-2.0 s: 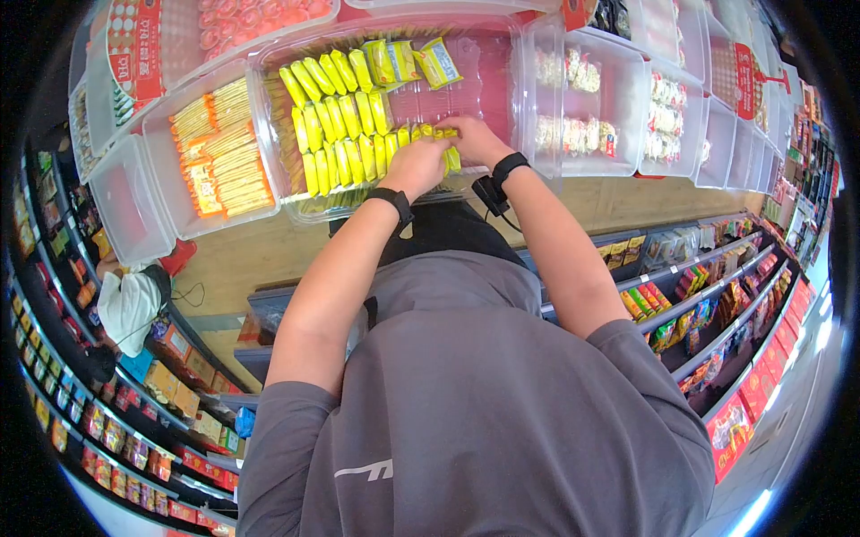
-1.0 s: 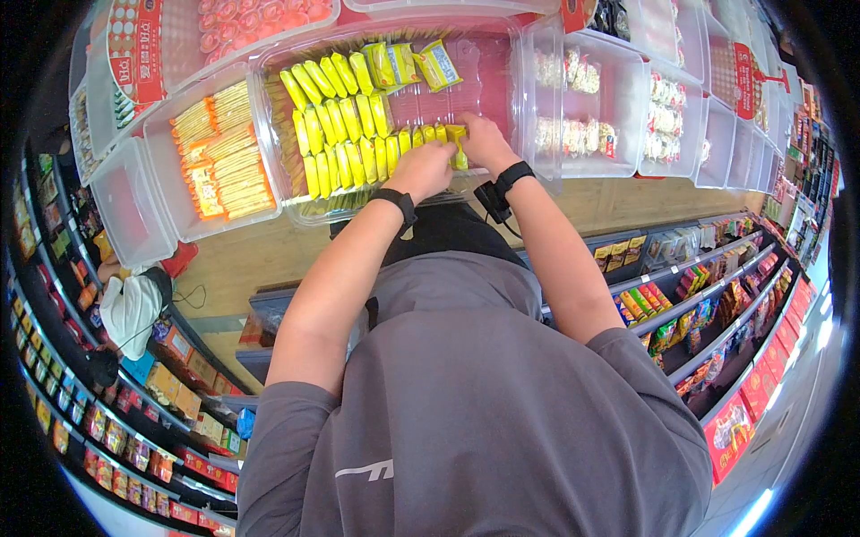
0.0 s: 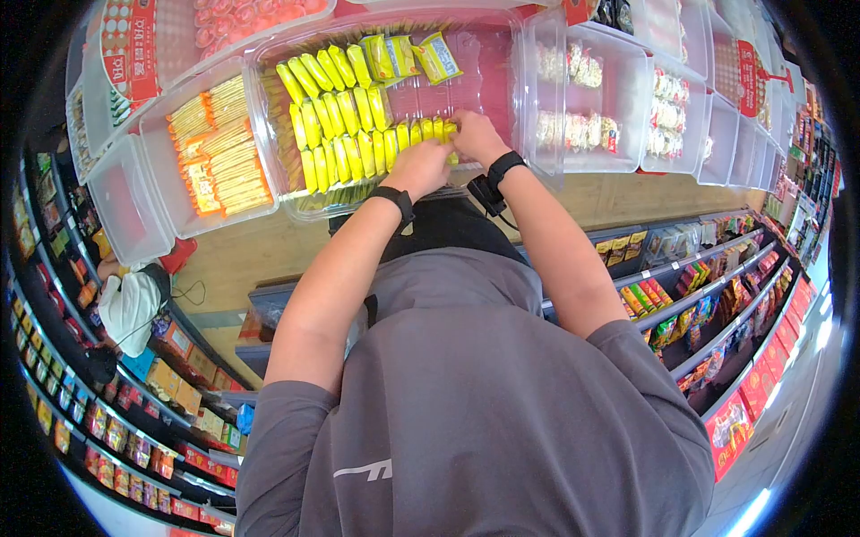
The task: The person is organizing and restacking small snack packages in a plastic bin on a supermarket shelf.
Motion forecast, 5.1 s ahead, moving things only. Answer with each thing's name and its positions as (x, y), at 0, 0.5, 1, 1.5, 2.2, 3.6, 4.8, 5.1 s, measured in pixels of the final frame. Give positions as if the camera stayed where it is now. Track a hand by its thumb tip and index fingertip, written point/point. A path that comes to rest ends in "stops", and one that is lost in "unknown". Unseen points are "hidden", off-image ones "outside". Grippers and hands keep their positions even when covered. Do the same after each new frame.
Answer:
yellow snack packet: (451, 138) (455, 138) (454, 138) (454, 141) (454, 145) (456, 139) (478, 136) (478, 136)
left hand: (442, 164)/(451, 151) (447, 164)/(457, 150) (447, 164)/(456, 149) (448, 166)/(457, 150) (439, 143)/(438, 122) (443, 162)/(447, 155) (440, 162)/(445, 150) (420, 161)/(417, 151)
right hand: (454, 133)/(449, 121) (461, 127)/(455, 113) (459, 128)/(451, 113) (455, 134)/(456, 130) (458, 128)/(456, 124) (461, 130)/(464, 125) (451, 99)/(460, 85) (430, 64)/(449, 46)

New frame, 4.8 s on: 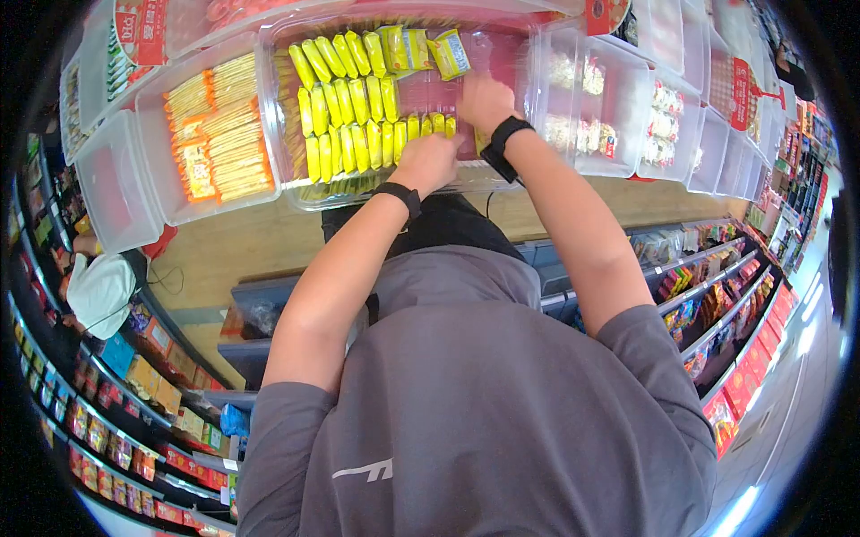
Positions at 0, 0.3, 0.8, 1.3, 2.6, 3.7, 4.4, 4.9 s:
yellow snack packet: (449, 54) (444, 52) (447, 58) (436, 94) (458, 125) (459, 129) (453, 137) hidden
left hand: (451, 156)/(456, 145) (433, 153)/(429, 144) (424, 122)/(426, 108) (438, 107)/(430, 84) (463, 155)/(454, 146) (454, 151)/(444, 148) (452, 147)/(437, 140) (424, 94)/(411, 83)
right hand: (463, 96)/(472, 82) (445, 59)/(464, 44) (446, 64)/(463, 51) (441, 106)/(435, 86) (455, 129)/(458, 116) (459, 136)/(463, 116) (459, 118)/(465, 95) (424, 57)/(427, 48)

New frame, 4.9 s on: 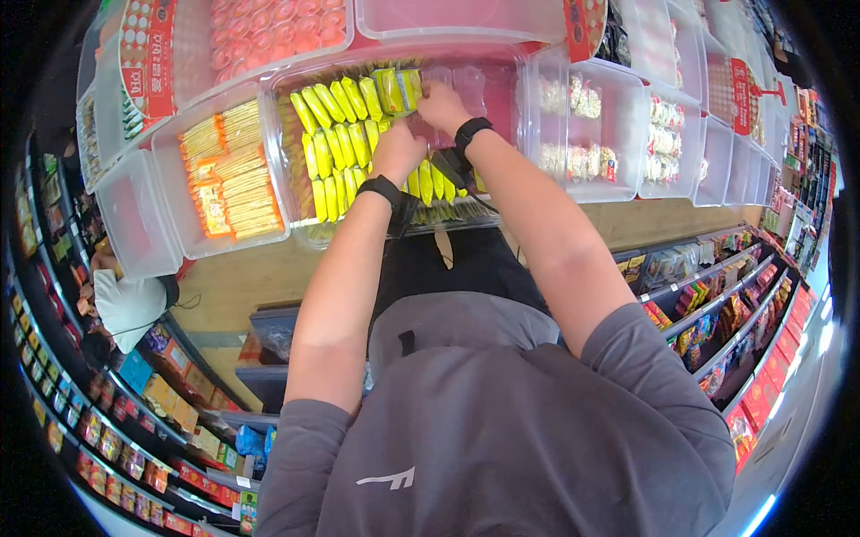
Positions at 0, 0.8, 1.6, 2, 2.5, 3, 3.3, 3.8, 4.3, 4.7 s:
yellow snack packet: (410, 89) (426, 102) (467, 137) (475, 155) (474, 175) (474, 176) (473, 177) (468, 173) (471, 170) hidden
left hand: (419, 135)/(407, 124) (414, 119)/(410, 103) (471, 157)/(455, 147) (488, 180)/(469, 168) (465, 180)/(462, 177) (458, 191)/(461, 185) (461, 188)/(469, 175) (458, 189)/(465, 180) (469, 194)/(483, 185) (471, 188)/(475, 182)
right hand: (418, 98)/(421, 87) (436, 102)/(439, 90) (469, 131)/(483, 114) (475, 150)/(476, 129) (474, 162)/(472, 156) (479, 159)/(472, 146) (476, 160)/(473, 153) (468, 166)/(473, 159) (467, 155)/(471, 153) (445, 128)/(454, 125)

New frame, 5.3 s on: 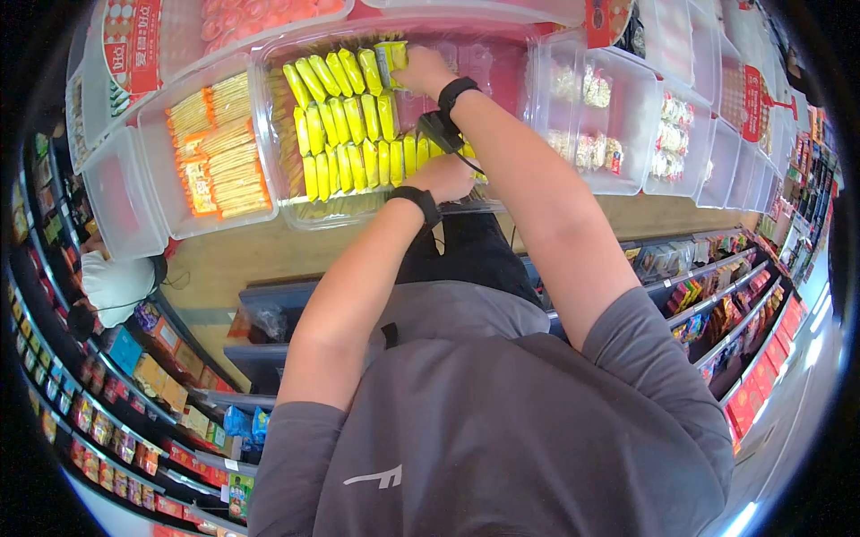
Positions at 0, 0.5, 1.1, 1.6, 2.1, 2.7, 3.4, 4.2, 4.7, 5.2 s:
yellow snack packet: (392, 63) (429, 82) (485, 123) (495, 112) (493, 105) (483, 112) (477, 135) hidden hidden hidden
left hand: (477, 172)/(480, 164) (408, 92)/(411, 61) (479, 141)/(470, 127) (491, 133)/(489, 114) (484, 121)/(485, 106) (475, 121)/(479, 108) (468, 132)/(466, 124) (466, 141)/(463, 136) (464, 138)/(467, 129) (462, 143)/(466, 128)
right hand: (393, 74)/(405, 68) (443, 90)/(437, 77) (482, 112)/(494, 98) (499, 101)/(498, 86) (497, 97)/(498, 79) (485, 104)/(487, 93) (480, 110)/(478, 103) (478, 128)/(480, 130) (475, 136)/(476, 137) (476, 145)/(480, 145)

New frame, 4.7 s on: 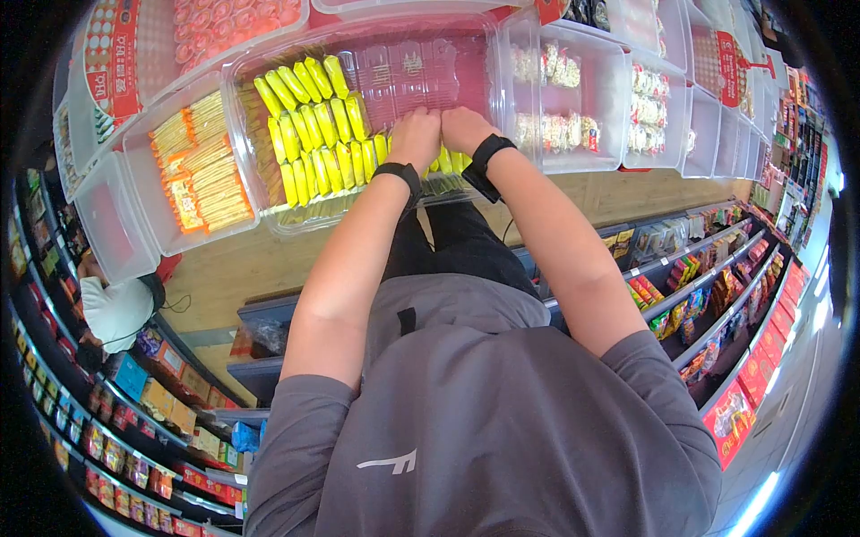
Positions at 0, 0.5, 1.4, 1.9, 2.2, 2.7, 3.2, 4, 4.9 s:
yellow snack packet: (336, 77) (336, 77) (336, 77) (336, 77) (336, 77) (336, 77) (332, 68) (343, 59) (357, 93)
left hand: (433, 130)/(435, 122) (432, 135)/(434, 120) (432, 138)/(434, 126) (377, 126)/(373, 113) (327, 134)/(318, 123) (307, 146)/(295, 136) (331, 99)/(326, 99) (358, 94)/(343, 90) (369, 126)/(357, 118)
right hand: (444, 127)/(446, 128) (446, 136)/(450, 136) (442, 123)/(445, 120) (381, 110)/(381, 104) (355, 110)/(359, 100) (353, 106)/(354, 93) (332, 73)/(353, 70) (345, 81)/(359, 69) (368, 108)/(373, 85)

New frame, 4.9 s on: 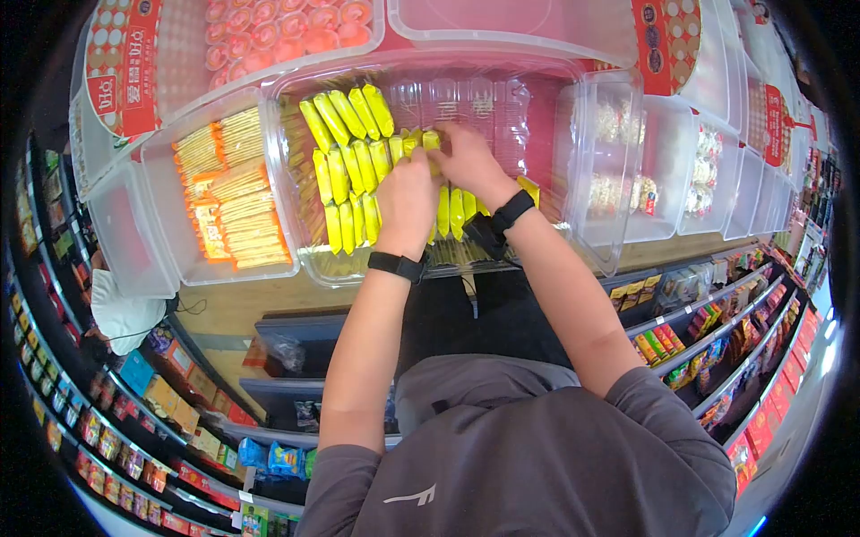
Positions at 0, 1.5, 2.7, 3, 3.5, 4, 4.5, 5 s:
yellow snack packet: (379, 110) (375, 101) (420, 110) (454, 136) (445, 145) (443, 148) (442, 145) (441, 167)
left hand: (434, 177)/(421, 165) (404, 137)/(391, 139) (429, 150)/(409, 143) (451, 175)/(436, 160) (446, 175)/(432, 175) (437, 176)/(420, 172) (439, 174)/(424, 172) (390, 139)/(378, 146)
right hand: (433, 153)/(439, 126) (383, 109)/(399, 103) (415, 131)/(434, 84) (449, 151)/(469, 116) (447, 162)/(452, 134) (446, 167)/(446, 133) (444, 156)/(447, 131) (392, 117)/(403, 100)

